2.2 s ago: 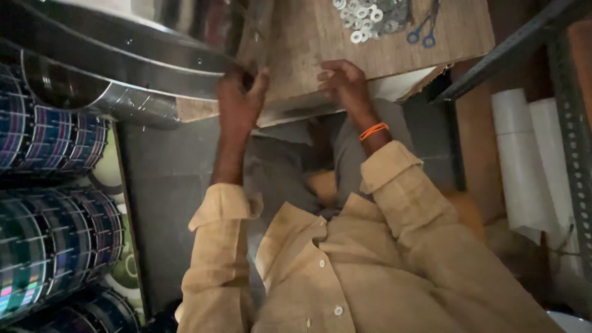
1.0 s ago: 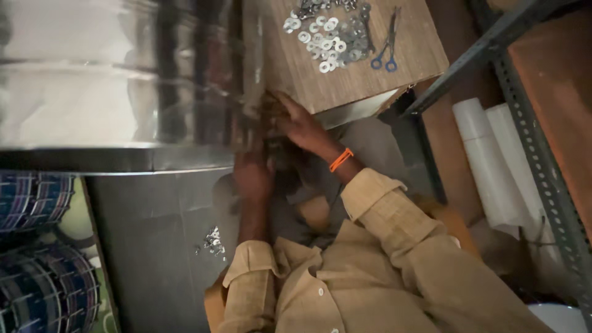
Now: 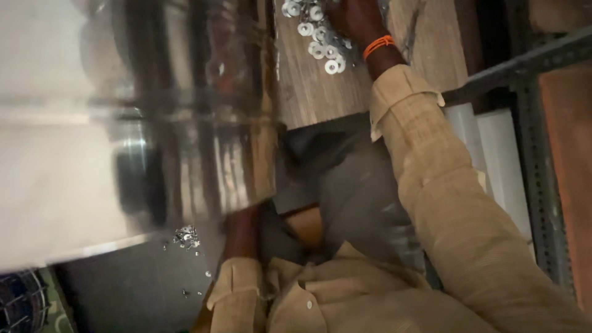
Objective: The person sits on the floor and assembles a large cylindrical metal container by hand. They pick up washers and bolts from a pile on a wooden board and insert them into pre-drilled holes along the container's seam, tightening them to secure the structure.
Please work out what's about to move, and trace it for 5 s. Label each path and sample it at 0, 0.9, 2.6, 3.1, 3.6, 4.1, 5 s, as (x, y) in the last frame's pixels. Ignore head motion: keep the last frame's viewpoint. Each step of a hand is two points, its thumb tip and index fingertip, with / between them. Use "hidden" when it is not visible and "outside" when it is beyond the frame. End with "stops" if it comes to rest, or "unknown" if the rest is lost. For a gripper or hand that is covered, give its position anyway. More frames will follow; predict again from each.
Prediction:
large shiny steel cylinder: (134, 116) (132, 102) (122, 134) (124, 129) (118, 126) (94, 147) (37, 219)
left hand: (268, 182)/(249, 159) (264, 180)/(260, 170) (252, 186)/(231, 173) (257, 188)/(235, 181) (248, 196)/(238, 186) (235, 206)/(235, 199) (151, 168)/(117, 154)
right hand: outside (349, 45)/(348, 35) unknown

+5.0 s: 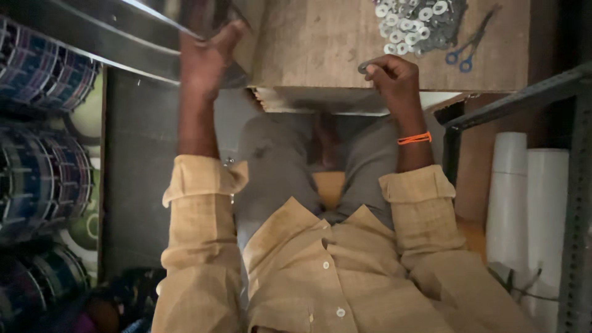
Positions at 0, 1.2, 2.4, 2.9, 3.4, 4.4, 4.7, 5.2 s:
large shiny steel cylinder: (139, 23) (159, 79) outside outside (204, 30) outside outside outside
flat metal washer: (364, 68) hidden hidden hidden hidden hidden hidden (313, 101)
small steel eye bolt: hidden hidden hidden hidden hidden hidden (359, 121) (339, 129)
left hand: (234, 22)/(211, 7) (325, 95)/(297, 64) (266, 67)/(262, 49) (284, 77)/(289, 73) (301, 93)/(307, 93) (310, 109)/(315, 96) (322, 119)/(329, 120) (303, 105)/(306, 105)
right hand: (370, 66)/(365, 66) (363, 82)/(359, 82) (390, 70)/(379, 61) (411, 61)/(416, 52) (395, 66)/(403, 57) (382, 132)/(380, 128) (341, 126)/(344, 129) (341, 134)/(335, 120)

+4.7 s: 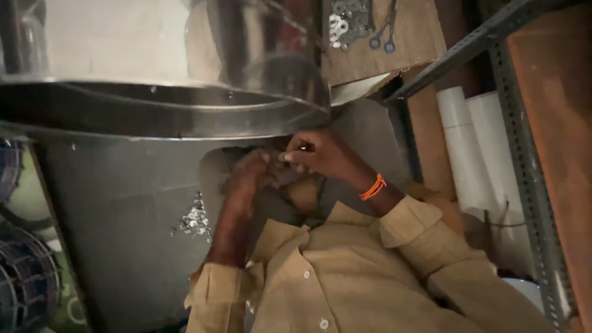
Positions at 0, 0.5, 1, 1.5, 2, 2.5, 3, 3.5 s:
large shiny steel cylinder: (166, 51) (166, 51) (166, 51) (166, 51) (166, 51) (166, 51) (166, 51) (72, 110)
flat metal washer: hidden (250, 147) (252, 134) (249, 133) (269, 163) (264, 166) (276, 165) (286, 142)
small steel eye bolt: (302, 147) (286, 165) (280, 170) (278, 160) (274, 164) (272, 167) (273, 166) (284, 142)
left hand: (266, 156)/(274, 153) (242, 154)/(244, 153) (247, 134)/(248, 132) (244, 134)/(244, 137) (265, 165)/(267, 165) (264, 172)/(260, 163) (112, 164)/(148, 150) (107, 140)/(102, 121)
right hand: (287, 159)/(291, 159) (290, 170)/(278, 158) (286, 172)/(282, 164) (285, 165)/(283, 154) (282, 169)/(278, 160) (283, 173)/(281, 165) (287, 165)/(284, 160) (294, 142)/(292, 136)

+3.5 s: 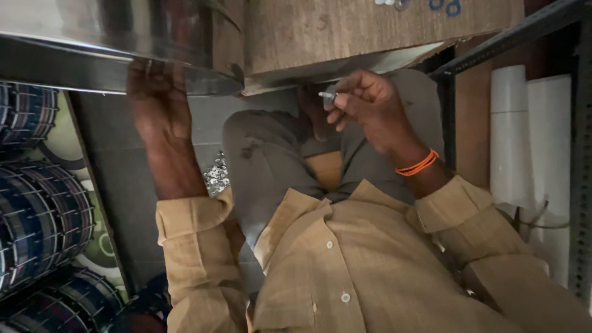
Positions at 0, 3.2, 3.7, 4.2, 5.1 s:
large shiny steel cylinder: (116, 32) (117, 42) (117, 42) (117, 42) outside
small steel eye bolt: (328, 95) hidden hidden hidden (271, 21)

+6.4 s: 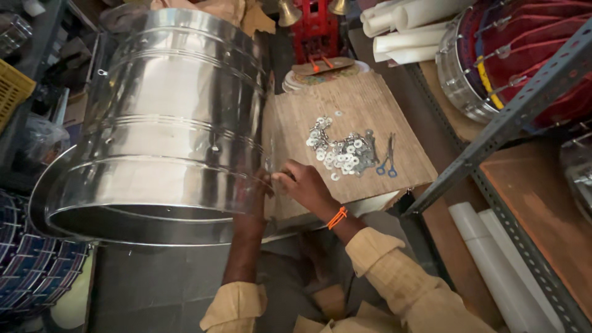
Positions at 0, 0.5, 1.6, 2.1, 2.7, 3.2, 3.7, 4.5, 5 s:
large shiny steel cylinder: (166, 120) (162, 122) (163, 122) (164, 124) (166, 127) (161, 131) (159, 130) (170, 125) (163, 129)
left hand: (267, 199)/(263, 172) (259, 193)/(266, 179) (259, 199)/(266, 181) (264, 191)/(255, 174) (262, 187)/(256, 173) (256, 191)/(258, 179) (258, 190)/(262, 182) (256, 214)/(263, 191) (275, 213)/(267, 190)
right hand: (276, 177)/(283, 176) (274, 179)/(277, 174) (277, 184)/(279, 179) (277, 181)/(280, 183) (278, 182)/(280, 183) (275, 183)/(277, 186) (276, 184)/(277, 184) (281, 178)/(284, 187) (280, 189)/(280, 181)

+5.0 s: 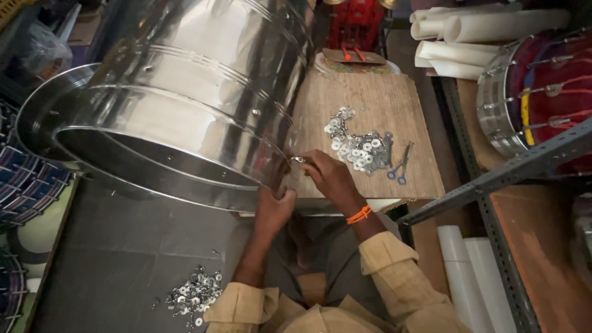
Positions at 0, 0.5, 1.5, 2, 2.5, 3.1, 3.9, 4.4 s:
large shiny steel cylinder: (196, 74) (198, 77) (192, 77) (190, 76) (187, 85) (167, 111) (191, 119) (197, 115)
small steel eye bolt: (299, 159) (300, 160) (295, 161) (294, 161) (292, 162) (281, 162) (292, 172) (291, 171)
left hand: (289, 190)/(286, 165) (292, 192)/(282, 188) (288, 194)/(281, 196) (288, 193)/(284, 179) (287, 196)/(280, 178) (275, 198)/(271, 159) (281, 207)/(276, 178) (276, 208)/(265, 189)
right hand: (303, 167)/(304, 158) (301, 163)/(306, 157) (298, 157)/(299, 168) (296, 161)/(299, 170) (297, 164)/(298, 171) (288, 159)/(291, 175) (298, 167)/(297, 181) (297, 178)/(300, 170)

